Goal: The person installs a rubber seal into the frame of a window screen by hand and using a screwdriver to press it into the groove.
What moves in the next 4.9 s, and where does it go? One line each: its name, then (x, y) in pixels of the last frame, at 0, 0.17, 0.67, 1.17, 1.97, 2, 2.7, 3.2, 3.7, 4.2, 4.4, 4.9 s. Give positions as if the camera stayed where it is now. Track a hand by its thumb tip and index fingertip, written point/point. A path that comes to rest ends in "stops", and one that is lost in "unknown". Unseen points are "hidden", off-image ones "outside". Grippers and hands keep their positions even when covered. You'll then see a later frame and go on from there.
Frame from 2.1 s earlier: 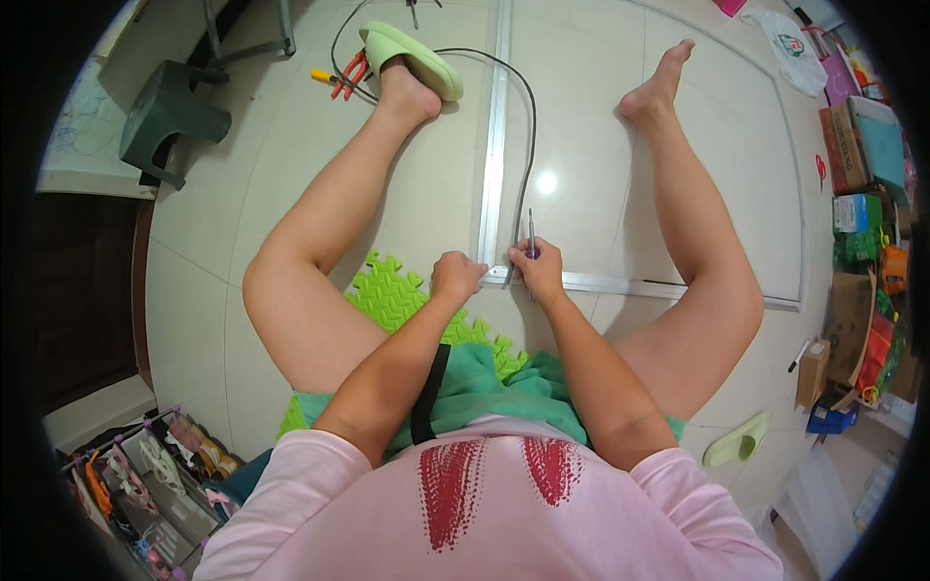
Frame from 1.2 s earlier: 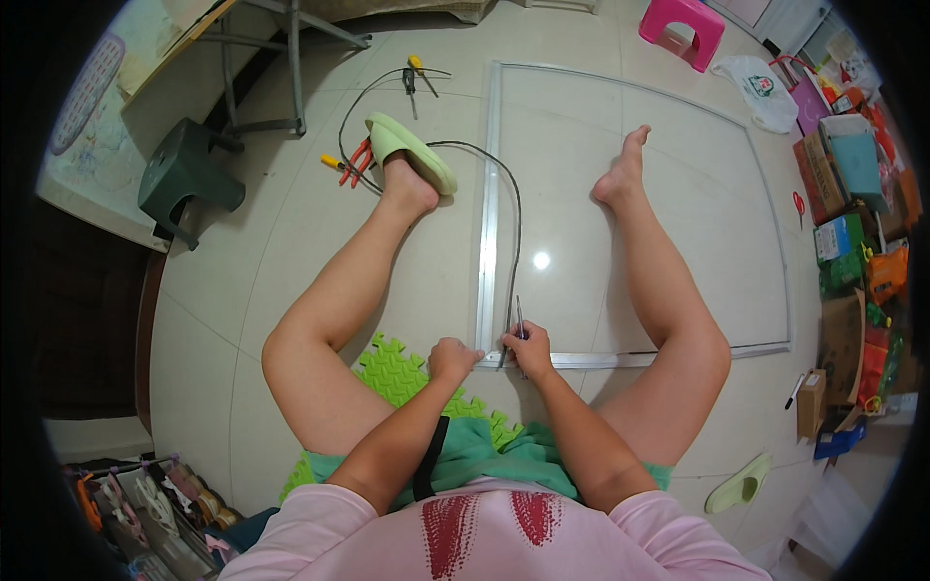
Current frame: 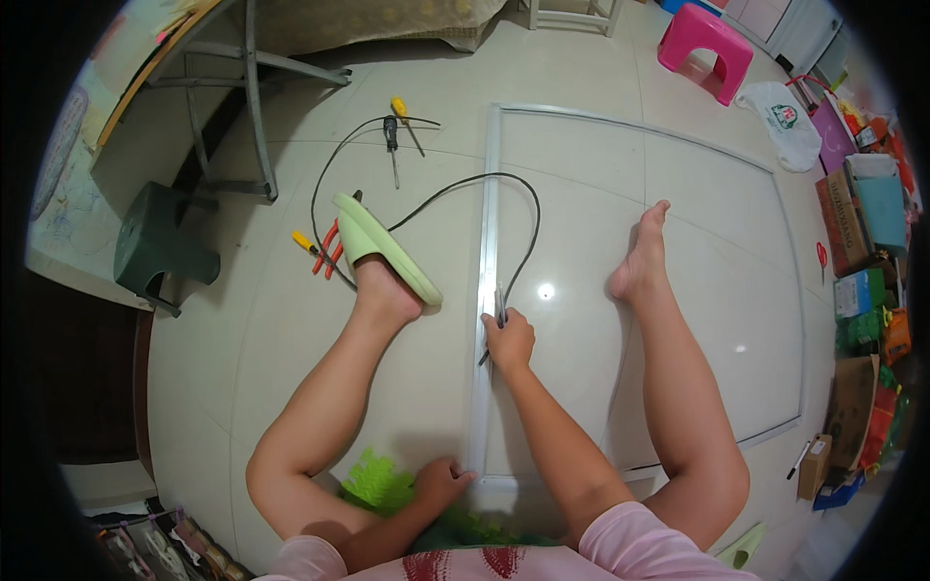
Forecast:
aluminum window screen frame: (647, 283) (644, 283) (650, 284) (652, 292) (636, 321) (634, 322) (646, 343) (657, 331) (671, 340) stops
black rubber seal strip: (472, 179) (477, 179) (476, 176) (475, 180) (464, 201) (462, 201) (476, 252) (476, 275) (467, 320) (462, 300) (465, 284) (465, 274)
purple-handled screwdriver: (503, 309) (505, 312) (502, 312) (506, 323) (508, 359) (506, 360) (519, 430) (545, 443) (541, 463) (543, 455) (538, 446) (526, 442)
left hand: (473, 473)/(454, 473) (476, 429)/(459, 419) (478, 405)/(463, 409) (480, 408)/(464, 413) (482, 424)/(464, 426) (483, 429)/(464, 431) (474, 444)/(464, 444) (487, 452)/(467, 445) (496, 458)/(479, 456) (492, 460)/(474, 462) stops
right hand: (486, 316)/(499, 327) (487, 321)/(501, 330) (485, 324)/(500, 329) (488, 337)/(504, 342) (489, 381)/(506, 381) (489, 382)/(507, 382) (500, 442)/(514, 446) (529, 450)/(539, 459) (526, 470)/(531, 480) (527, 457)/(531, 467) (523, 449)/(530, 459) (514, 446)/(522, 448)

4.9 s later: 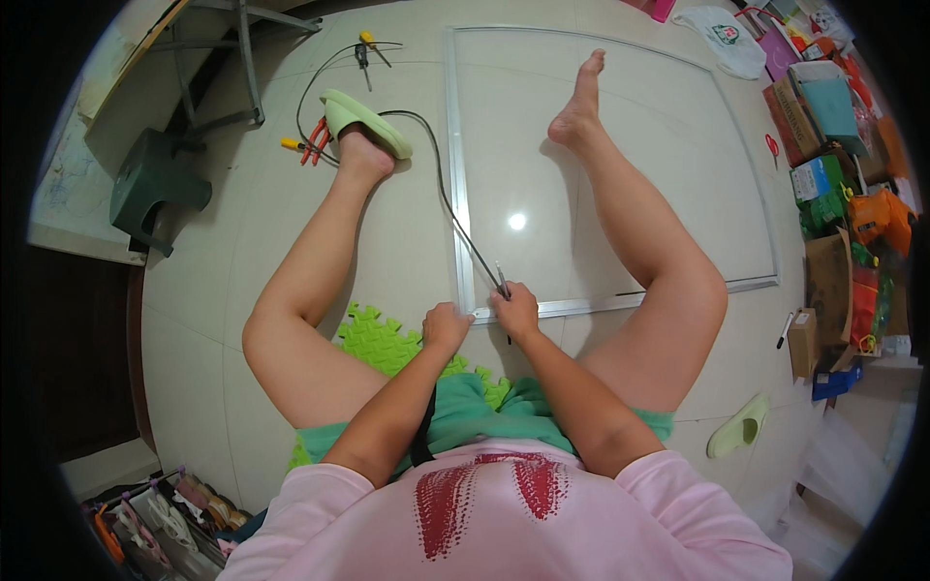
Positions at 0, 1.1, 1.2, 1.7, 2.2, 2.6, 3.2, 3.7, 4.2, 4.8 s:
aluminum window screen frame: (610, 167) (590, 175) stops
black rubber seal strip: (432, 137) (440, 132) (440, 133) (450, 218) (450, 210) (443, 191) (444, 185) (447, 191) stops
purple-handled screwdriver: (504, 288) (491, 266) (493, 265) (499, 280) (491, 288) (506, 267) (497, 273) (494, 277) stops
right hand: (494, 292)/(501, 297) (476, 267)/(474, 281) (476, 269)/(478, 280) (482, 299)/(490, 295) (476, 310)/(484, 304) (482, 282)/(488, 279) (477, 288)/(484, 289) (480, 296)/(485, 297) stops

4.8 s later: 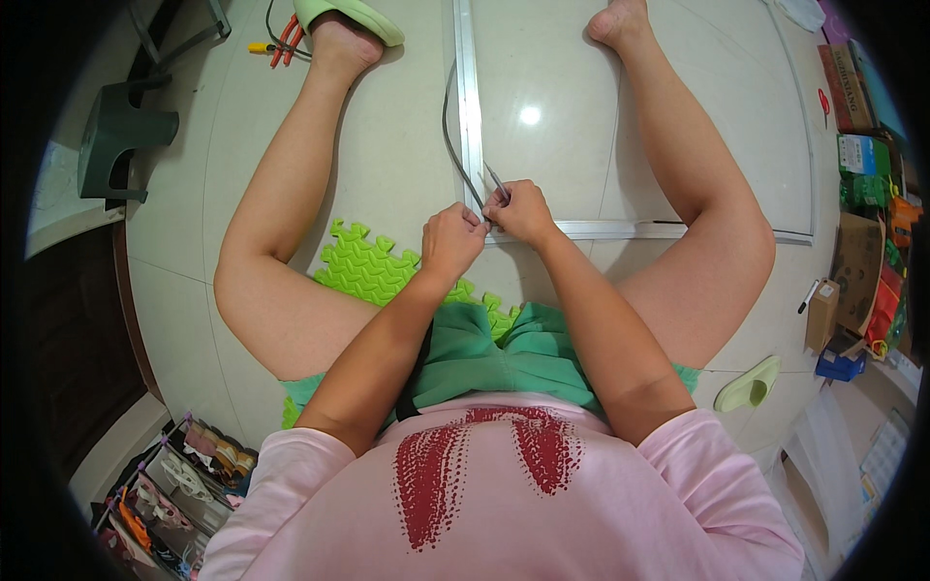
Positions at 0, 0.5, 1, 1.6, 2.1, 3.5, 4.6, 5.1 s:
purple-handled screwdriver: (501, 190) (504, 187) (502, 188) (503, 190) (494, 192) (507, 223) stops
right hand: (489, 212)/(491, 213) (486, 212)/(490, 212) (490, 212)/(496, 213) (496, 216)/(499, 219) (495, 217)/(501, 212) (513, 226)/(522, 226) stops

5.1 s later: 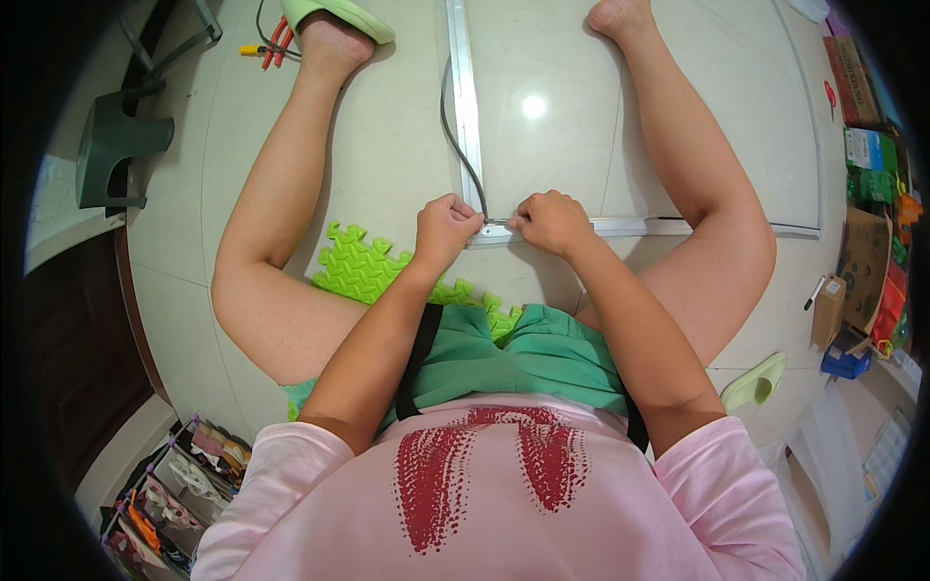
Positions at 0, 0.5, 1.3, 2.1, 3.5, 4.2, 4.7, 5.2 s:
aluminum window screen frame: (638, 78) (638, 78) (638, 78) (638, 78) (673, 64) (665, 63) (647, 71) (631, 83)
black rubber seal strip: (442, 84) (441, 86) (442, 89) (440, 85) (448, 95) (448, 95) outside (428, 89)
purple-handled screwdriver: (507, 222) (506, 222) (503, 222) (498, 221) (503, 197) (490, 203) (489, 167) (486, 190)
left hand: (482, 217)/(471, 219) (482, 217)/(472, 220) (480, 224)/(468, 216) (476, 209)/(467, 209) (479, 225)/(453, 195) (460, 208)/(444, 218) (460, 217)/(444, 226) (428, 191)/(422, 195)
right hand: (512, 225)/(523, 224) (513, 225)/(523, 225) (508, 223)/(525, 229) (498, 223)/(518, 227) (513, 222)/(511, 190) (499, 225)/(494, 188) (484, 185)/(484, 152) (480, 213)/(480, 172)

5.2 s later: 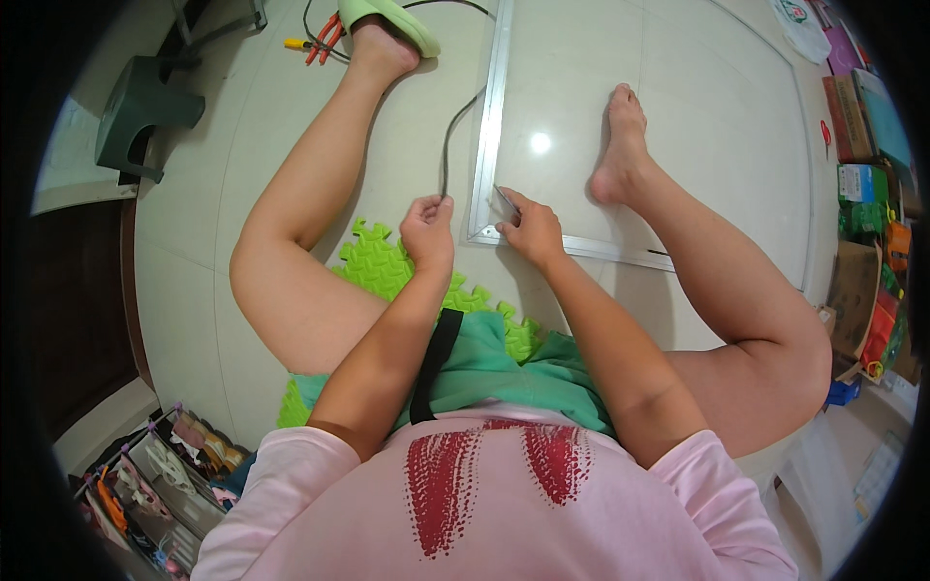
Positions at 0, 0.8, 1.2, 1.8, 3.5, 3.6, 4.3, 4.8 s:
black rubber seal strip: (468, 106) (474, 94) outside (551, 37) (541, 63) stops
purple-handled screwdriver: (510, 206) (502, 159) (521, 170) (525, 159) (512, 174) (512, 173) (516, 175) (521, 180)
left hand: (456, 201)/(449, 204) (479, 207)/(479, 204) (511, 72)/(512, 51) (475, 202)/(467, 198) (492, 229)/(494, 204) stops
right hand: (502, 227)/(505, 189) (481, 171)/(481, 164) (488, 172)/(489, 174) (494, 169)/(502, 171) (497, 194)/(506, 193) (497, 195)/(506, 194) (502, 194)/(507, 198) (506, 203)/(503, 199)

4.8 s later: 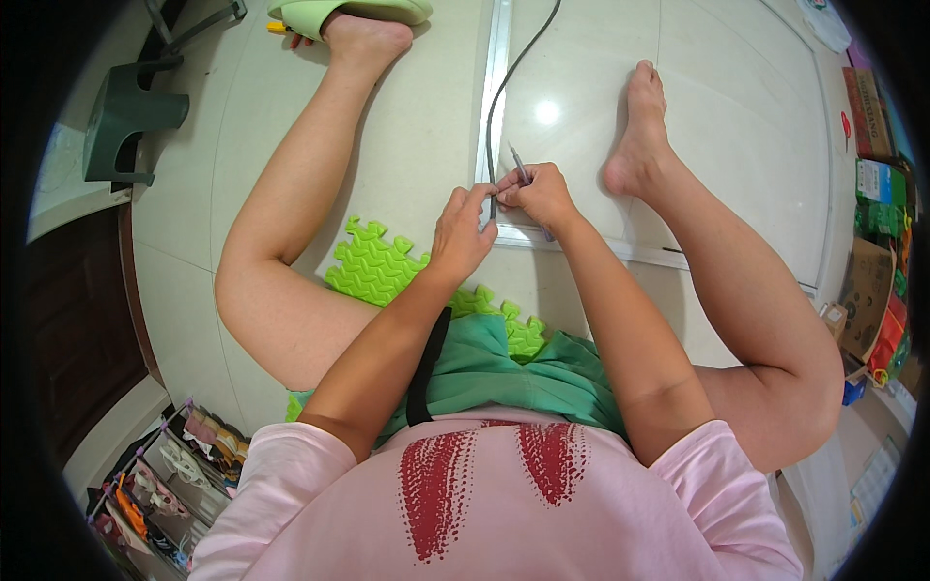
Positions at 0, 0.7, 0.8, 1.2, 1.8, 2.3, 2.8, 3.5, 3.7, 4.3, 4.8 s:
purple-handled screwdriver: (522, 170) (514, 175) (513, 176) (518, 200) (506, 227) stops
right hand: (505, 197)/(501, 191) (498, 201)/(503, 197) (495, 202)/(504, 199) (523, 207)/(516, 205) (543, 259)/(516, 224) (550, 253)/(510, 221) (550, 254)/(513, 224) (539, 251)/(504, 221) (552, 254)/(514, 223) stops

